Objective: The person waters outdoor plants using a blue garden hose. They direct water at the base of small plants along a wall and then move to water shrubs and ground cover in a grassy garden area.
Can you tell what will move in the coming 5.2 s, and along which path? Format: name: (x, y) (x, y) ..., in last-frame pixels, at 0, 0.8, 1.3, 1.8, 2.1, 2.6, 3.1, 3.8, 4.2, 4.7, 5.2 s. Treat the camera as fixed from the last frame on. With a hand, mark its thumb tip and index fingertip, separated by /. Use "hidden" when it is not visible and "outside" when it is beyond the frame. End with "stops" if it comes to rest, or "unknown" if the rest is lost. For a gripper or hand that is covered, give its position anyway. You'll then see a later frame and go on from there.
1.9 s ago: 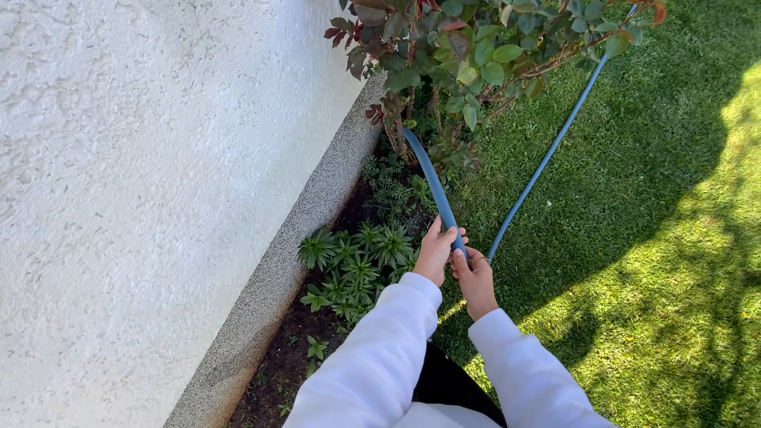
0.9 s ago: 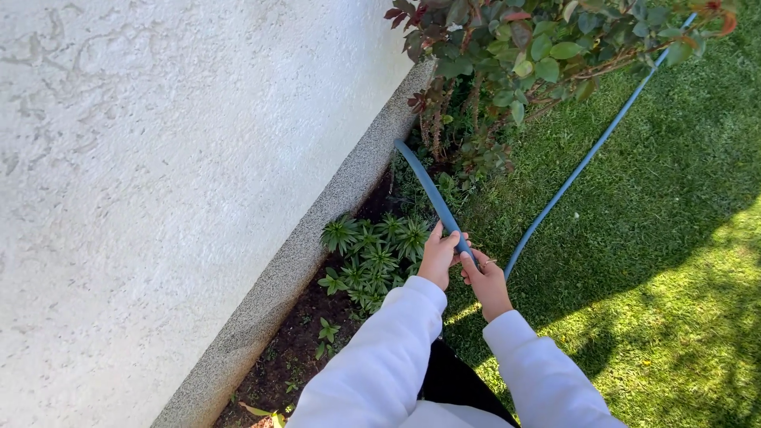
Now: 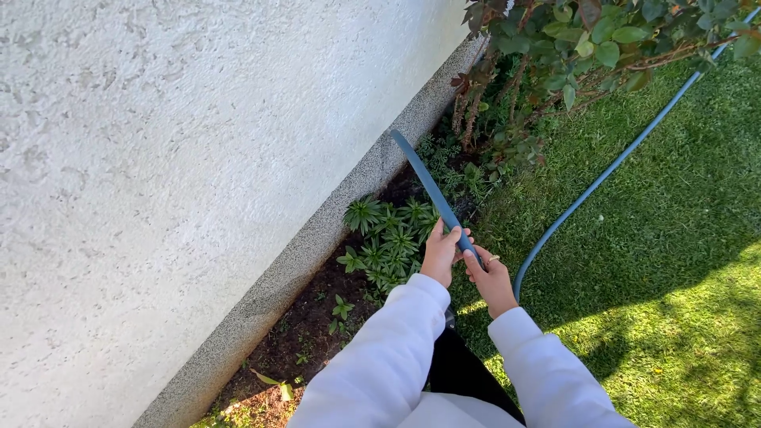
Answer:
blue garden hose: (451, 220) (483, 207) (505, 202) (527, 195) (536, 190) (550, 177) (553, 168) (558, 201) (548, 225) (490, 261) (437, 280)
left hand: (458, 226)/(440, 220) (486, 216)/(475, 206) (502, 207)/(498, 198) (510, 204)/(515, 197) (505, 203)/(511, 197) (507, 200)/(517, 199) (545, 242)/(545, 241) (549, 261)/(547, 276) (532, 275)/(533, 276) (488, 275)/(493, 278) (438, 287)/(449, 295)
right hand: (467, 251)/(467, 249) (492, 232)/(491, 233) (509, 220)/(508, 222) (531, 211)/(530, 213) (539, 203)/(539, 206) (550, 187)/(547, 191) (556, 177)/(551, 182) (560, 212)/(555, 219) (552, 238)/(553, 237) (497, 279)/(500, 271) (452, 302)/(455, 290)

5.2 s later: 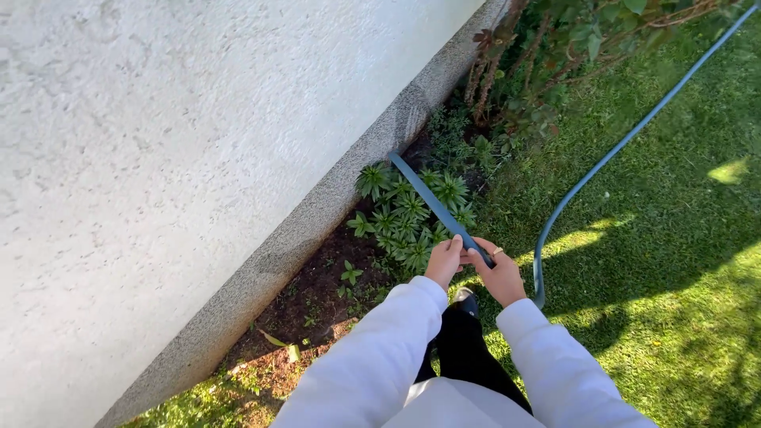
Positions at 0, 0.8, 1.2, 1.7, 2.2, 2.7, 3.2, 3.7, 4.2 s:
blue garden hose: (457, 229) (419, 249) (419, 267) (381, 281) (349, 307) (357, 300) (363, 297) stops
left hand: (459, 235)/(468, 246) (420, 251)/(428, 253) (421, 266)/(427, 263) (387, 283)/(390, 282) (344, 312)/(356, 309) (335, 323)/(339, 310) (343, 321)/(343, 306) stops
right hand: (472, 250)/(473, 241) (452, 270)/(449, 258) (454, 288)/(454, 278) (412, 305)/(420, 299) (381, 328)/(397, 323) (383, 322)/(399, 318) stops

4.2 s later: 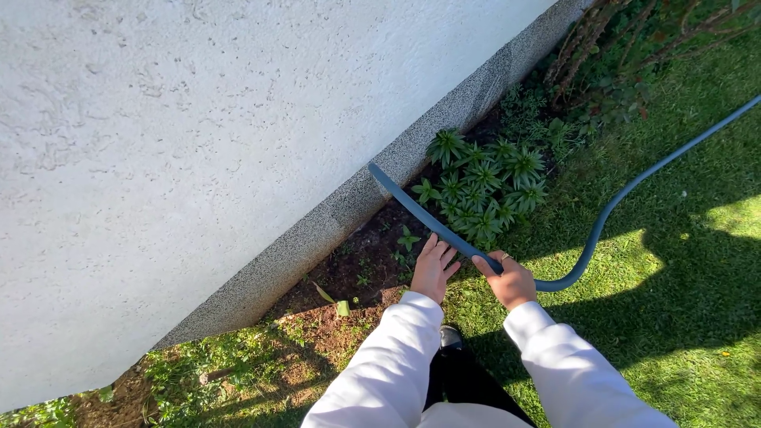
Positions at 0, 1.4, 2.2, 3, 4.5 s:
blue garden hose: (451, 237) (456, 274) (489, 268) (526, 259) (566, 215)
left hand: (442, 243)/(434, 234) (460, 273)/(453, 278) (497, 277)/(483, 273) (529, 273)/(523, 260) (581, 219)/(565, 210)
right hand: (472, 259)/(484, 263) (489, 292)/(498, 295) (510, 292)/(520, 299) (531, 280)/(542, 292) (570, 231)/(568, 250)

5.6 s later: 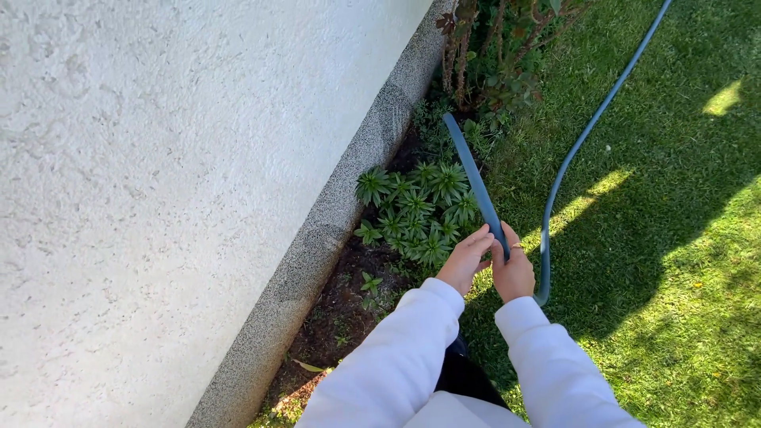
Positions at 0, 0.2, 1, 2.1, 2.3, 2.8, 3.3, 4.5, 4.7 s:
blue garden hose: (492, 221) (494, 221) (499, 217) (554, 215) (570, 224) (590, 213) (607, 177) (666, 157) (667, 171)
left hand: (493, 235)/(487, 226) (492, 235)/(489, 227) (501, 234)/(496, 228) (571, 220)/(544, 221) (575, 231)/(574, 230) (596, 218)/(594, 218) (606, 180)/(605, 183) (673, 157)/(654, 156) (674, 171)/(651, 167)
right hand: (494, 242)/(502, 225) (494, 239)/(503, 223) (498, 235)/(507, 219) (568, 240)/(571, 229) (592, 242)/(597, 233) (614, 255)/(616, 252) (656, 208)/(646, 191) (712, 180)/(689, 166) (711, 187)/(691, 171)

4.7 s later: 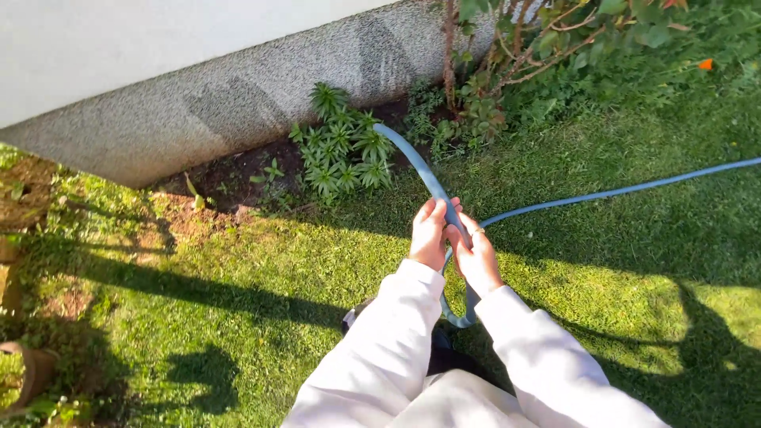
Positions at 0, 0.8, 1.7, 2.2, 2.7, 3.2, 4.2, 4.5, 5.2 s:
blue garden hose: (441, 197) (346, 269) (266, 416) outside outside outside outside outside outside
left hand: (443, 201)/(445, 195) (349, 271)/(346, 261) (280, 395)/(292, 385) outside/(321, 418) outside outside outside outside outside
right hand: (449, 228)/(457, 213) (370, 298)/(365, 280) outside outside outside outside outside outside outside

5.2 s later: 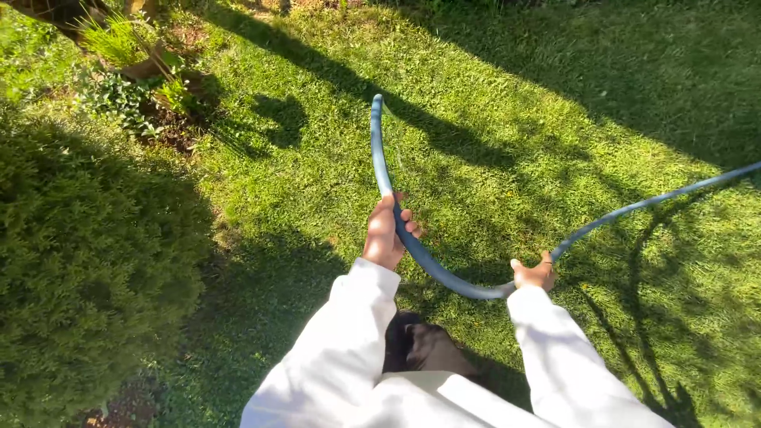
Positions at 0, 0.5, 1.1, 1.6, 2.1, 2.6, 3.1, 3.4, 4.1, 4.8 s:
blue garden hose: (390, 200) (357, 204) (176, 241) (84, 327) (181, 314) (180, 365) (213, 358) (214, 366) (227, 380) (227, 389)
left hand: (388, 196)/(400, 196) (352, 202)/(370, 203) (158, 243)/(190, 236) (50, 343)/(90, 330) (151, 336)/(175, 330) (178, 365)/(194, 362) (213, 362)/(227, 350) (214, 372)/(227, 357) (225, 390)/(231, 374) (229, 397)/(229, 382)
right hand: (511, 260)/(544, 254) (520, 260)/(534, 260) (406, 243)/(447, 235) (337, 301)/(361, 295) (359, 333)/(378, 324) (232, 379)/(228, 360) (213, 401)/(213, 374) (248, 399)/(245, 367) (255, 396)/(254, 372) (257, 403)/(253, 381)

